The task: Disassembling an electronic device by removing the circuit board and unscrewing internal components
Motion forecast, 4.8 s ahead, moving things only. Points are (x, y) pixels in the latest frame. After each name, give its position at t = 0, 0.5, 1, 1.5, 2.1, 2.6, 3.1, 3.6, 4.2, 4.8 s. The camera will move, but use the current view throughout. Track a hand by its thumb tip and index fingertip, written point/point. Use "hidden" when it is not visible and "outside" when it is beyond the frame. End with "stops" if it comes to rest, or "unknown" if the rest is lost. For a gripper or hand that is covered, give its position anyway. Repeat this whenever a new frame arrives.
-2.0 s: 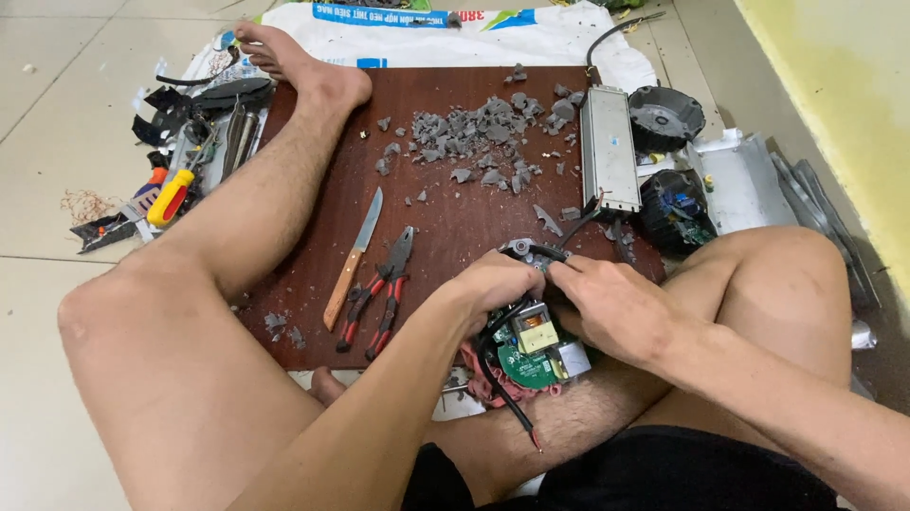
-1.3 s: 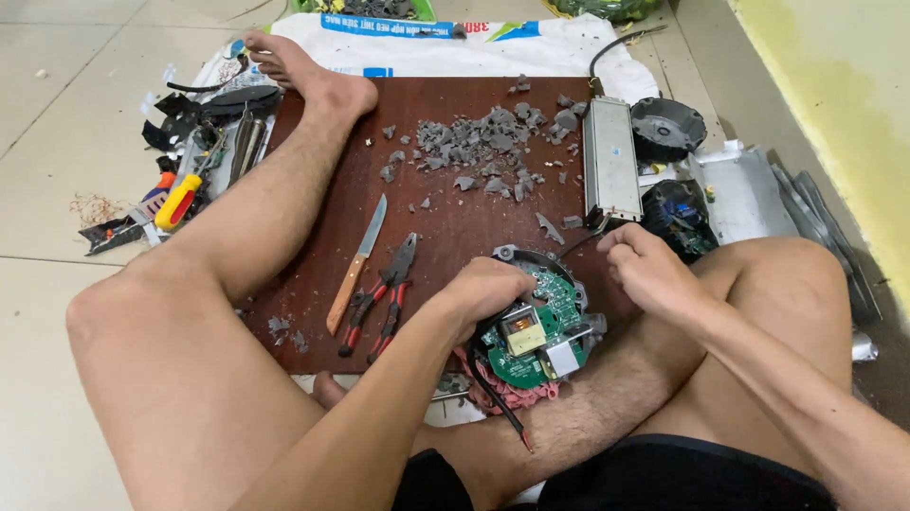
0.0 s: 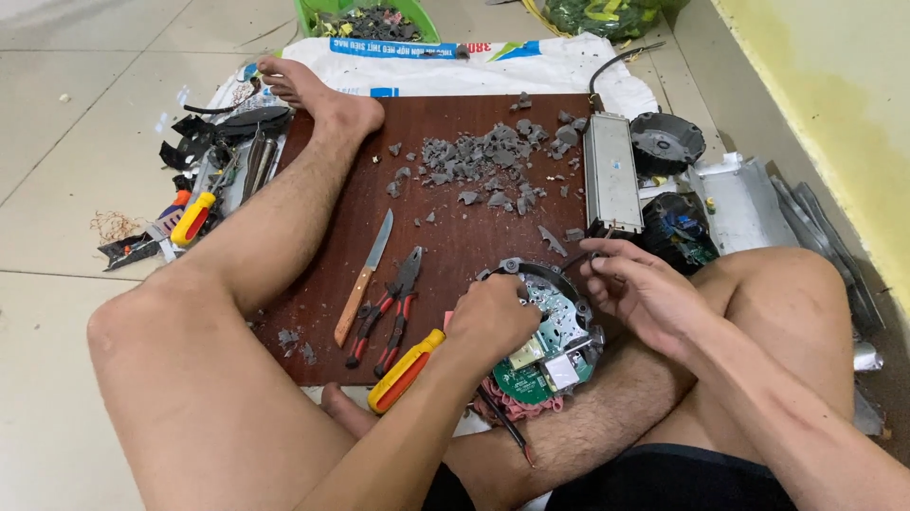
green circuit board: (545, 345) (544, 342) (545, 345) (545, 344) (544, 347) (542, 343) (552, 325) (459, 215) (396, 243) (467, 270)
round black finned housing with cable: (547, 314) (547, 311) (548, 313) (548, 313) (547, 315) (547, 315) (534, 308) (516, 314) (520, 293) (525, 166)
left hand: (526, 311)/(524, 303) (528, 309)/(524, 299) (529, 310)/(524, 300) (529, 310)/(523, 300) (531, 312)/(523, 301) (530, 309)/(533, 298) (529, 284)/(526, 275) (419, 226)/(439, 226) (360, 253)/(371, 252) (457, 272)/(436, 262)
right hand: (595, 265)/(585, 241) (585, 268)/(585, 257) (601, 248)/(594, 267) (610, 250)/(593, 252) (610, 253)/(595, 245) (624, 220)/(644, 207) (572, 245)/(557, 262) (583, 240)/(571, 258) (557, 274)/(567, 277) (520, 252)/(522, 263)

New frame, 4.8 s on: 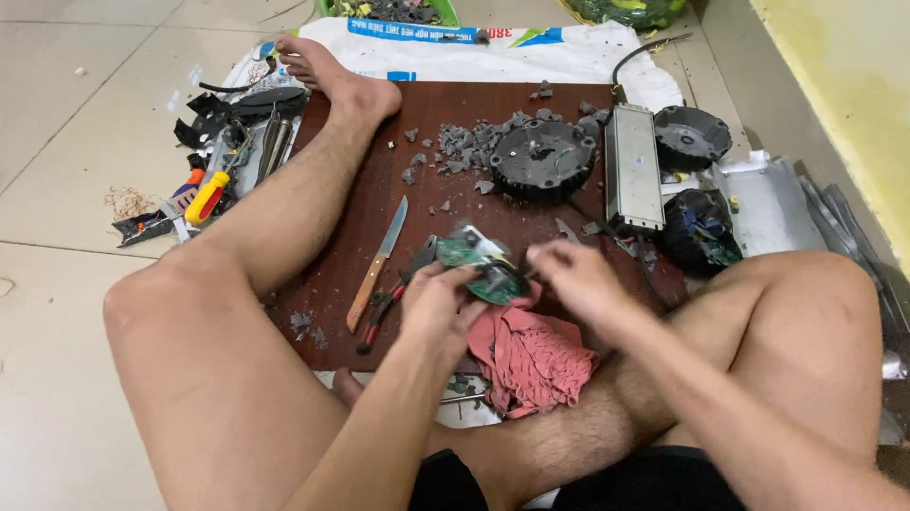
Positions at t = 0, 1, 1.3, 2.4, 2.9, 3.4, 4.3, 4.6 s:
green circuit board: (481, 264) (561, 252) (561, 255) (581, 262) (572, 255) stops
pink cloth: (529, 358) (529, 358) (529, 358) (509, 314) (501, 308) (498, 296) (298, 332) (326, 320)
yellow and red screwdriver: (418, 363) (418, 363) (459, 333) (399, 347) (434, 277) (406, 258) (301, 263) (274, 270)
wooden-handled knife: (377, 264) (377, 264) (377, 264) (377, 264) (364, 262) (404, 250) (301, 164) (265, 174)
red and black pliers: (392, 295) (392, 295) (392, 295) (392, 295) (373, 297) (395, 272) (320, 254) (294, 261)
left hand: (471, 266)/(449, 255) (530, 292)/(515, 280) (453, 352)/(443, 335) (473, 306)/(477, 283) (447, 286)/(436, 251) (414, 297)/(378, 257) (330, 203)/(324, 195) (308, 215)/(309, 220)
right hand: (536, 248)/(536, 259) (567, 261)/(580, 261) (589, 245)/(585, 261) (586, 251)/(606, 276) (493, 323)/(515, 271) (511, 325)/(507, 288) (321, 339)/(302, 316) (277, 348)/(263, 328)

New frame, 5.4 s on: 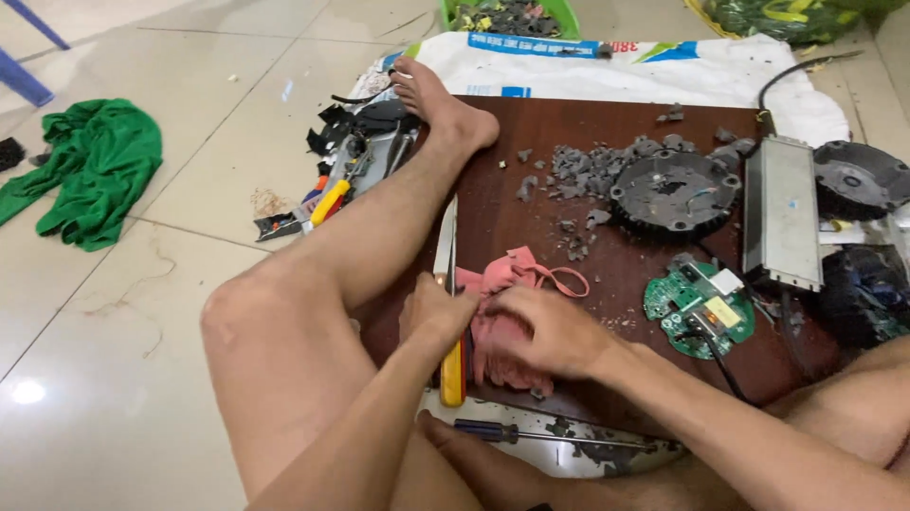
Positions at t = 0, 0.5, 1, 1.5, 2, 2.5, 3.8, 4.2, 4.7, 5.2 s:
pink cloth: (509, 315) (531, 322) stops
yellow and red screwdriver: (454, 363) (465, 394) (468, 358) stops
wooden-handled knife: (442, 267) (475, 247) (457, 304) stops
red and black pliers: (466, 341) (474, 328) (482, 314) stops
small gray fragment: (574, 247) (585, 245) (677, 291) (665, 356) (671, 364) (668, 355) (670, 361) stops
left hand: (468, 298)/(437, 288) (494, 298)/(469, 261) (673, 313)/(669, 292) (659, 375)/(658, 364) (656, 379)/(654, 361) (665, 373)/(652, 352) (657, 371)/(664, 357) (670, 375)/(667, 358) (666, 371)/(657, 352) (662, 367)/(655, 351)
right hand: (496, 344)/(495, 307) (587, 261)/(586, 250) (685, 298)/(673, 275) (673, 354)/(666, 345) (676, 357)/(662, 357) (671, 346)/(662, 353) (671, 353)/(659, 356) (670, 353)/(660, 360) stops

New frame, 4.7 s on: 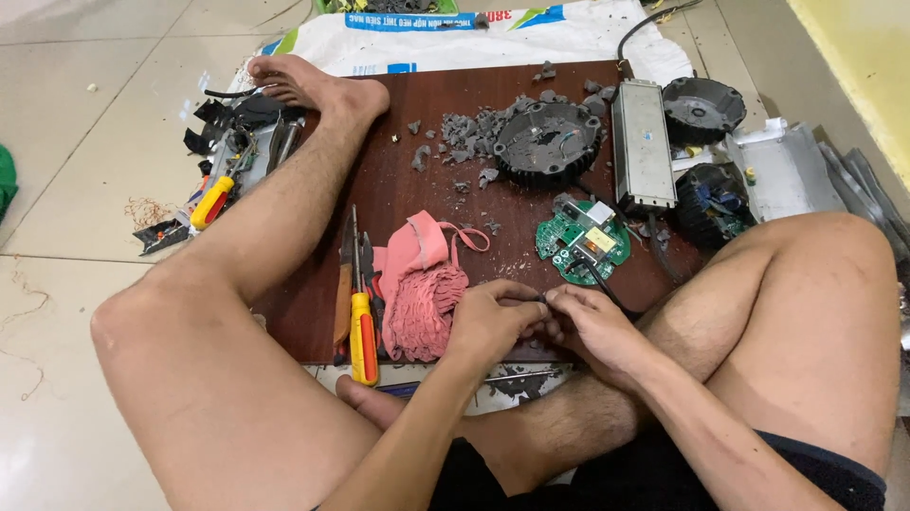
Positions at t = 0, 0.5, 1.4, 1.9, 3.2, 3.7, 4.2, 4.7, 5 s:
small gray fragment: (543, 298) (543, 304) (530, 303) (539, 300) (538, 297) (543, 303) (546, 301) (538, 295) (687, 212)
left hand: (542, 313)/(537, 299) (539, 310)/(536, 298) (525, 303)/(527, 302) (546, 315)/(541, 296) (533, 303)/(533, 292) (539, 318)/(534, 308) (534, 308)/(534, 302) (535, 298)/(529, 303) (537, 260)/(525, 261)
right hand: (544, 296)/(538, 307) (545, 298)/(538, 309) (535, 309)/(532, 303) (541, 291)/(537, 304) (546, 293)/(537, 295) (543, 299)/(533, 312) (548, 289)/(539, 303) (553, 290)/(544, 289) (696, 199)/(709, 192)

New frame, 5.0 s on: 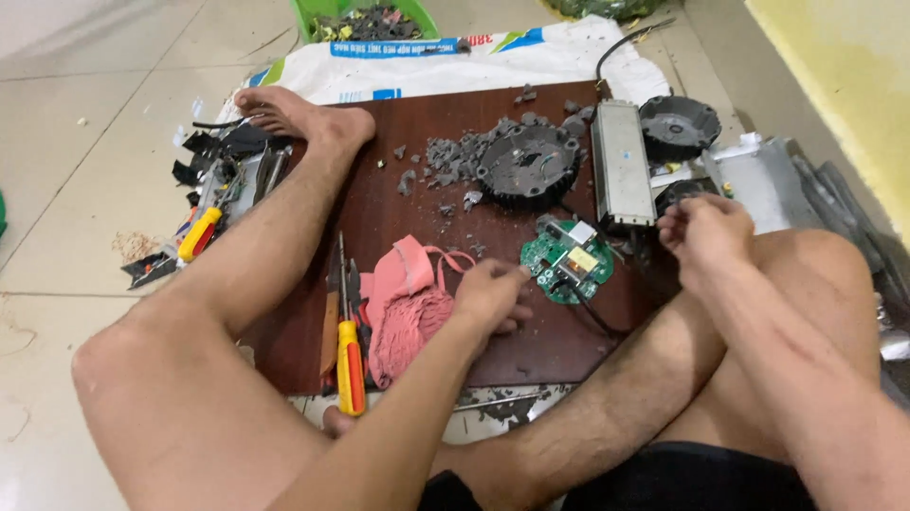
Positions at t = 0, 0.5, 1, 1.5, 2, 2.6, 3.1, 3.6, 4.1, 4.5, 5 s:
green circuit board: (567, 260) (563, 251) (560, 258) (555, 258) (567, 260) (567, 260) (567, 260) (567, 240) (529, 284) (520, 296) (517, 301)
round black finned housing with cable: (528, 165) (525, 161) (406, 149) (355, 213) (242, 140) (261, 172) (348, 205) (362, 202) stops
pink cloth: (407, 305) (407, 305) (407, 305) (407, 305) (399, 302) (439, 249) (510, 128) (607, 174) (597, 232) (546, 206) (548, 183)
left hand: (525, 273)/(514, 273) (532, 217)/(511, 198) (428, 206)/(407, 196) (378, 256)/(357, 245) (305, 214)/(280, 205) (320, 232)/(298, 227) (377, 249)/(361, 244) (592, 274)/(574, 239) (532, 309)/(503, 289) (512, 319)/(493, 307) (513, 340)/(496, 322)
right hand: (680, 204)/(693, 197) (588, 265)/(590, 246) (597, 287)/(583, 257) (563, 299)/(565, 268) (427, 346)/(406, 293) (458, 280)/(457, 243) (541, 131)/(557, 108) (619, 168)/(639, 162) (593, 255)/(624, 274) (536, 224)/(575, 203) (541, 204)/(552, 223)

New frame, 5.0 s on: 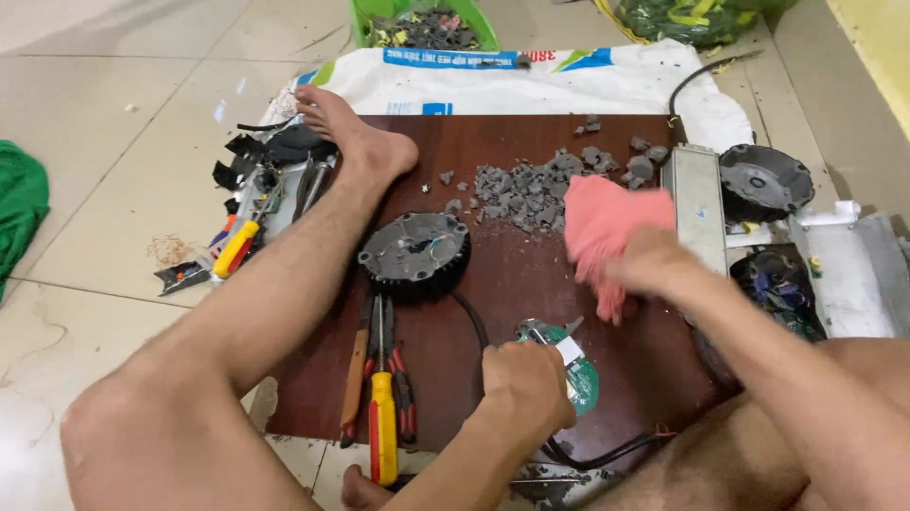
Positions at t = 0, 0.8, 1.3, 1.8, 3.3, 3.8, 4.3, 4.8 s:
green circuit board: (564, 363) (569, 365) (557, 364) (583, 376) (590, 348) (596, 359) stops
pink cloth: (614, 234) (551, 248) (511, 128) (499, 180) (599, 238) stops
yellow and red screwdriver: (382, 420) (382, 420) (382, 420) (382, 420) (382, 420) (382, 420) (382, 420) (377, 390)
left hand: (557, 411)/(539, 385) (557, 406)/(543, 385) (547, 406)/(535, 390) (416, 123)/(377, 117) (254, 108)/(267, 122) (270, 96)/(290, 120) (283, 89)/(296, 119) (275, 100)/(297, 119)
right hand: (602, 256)/(612, 277) (568, 262)/(565, 251) (533, 145)/(539, 134) (503, 196)/(511, 194) (621, 316)/(602, 318) (614, 316)/(629, 318) (602, 348)/(580, 307) (604, 344)/(606, 301)

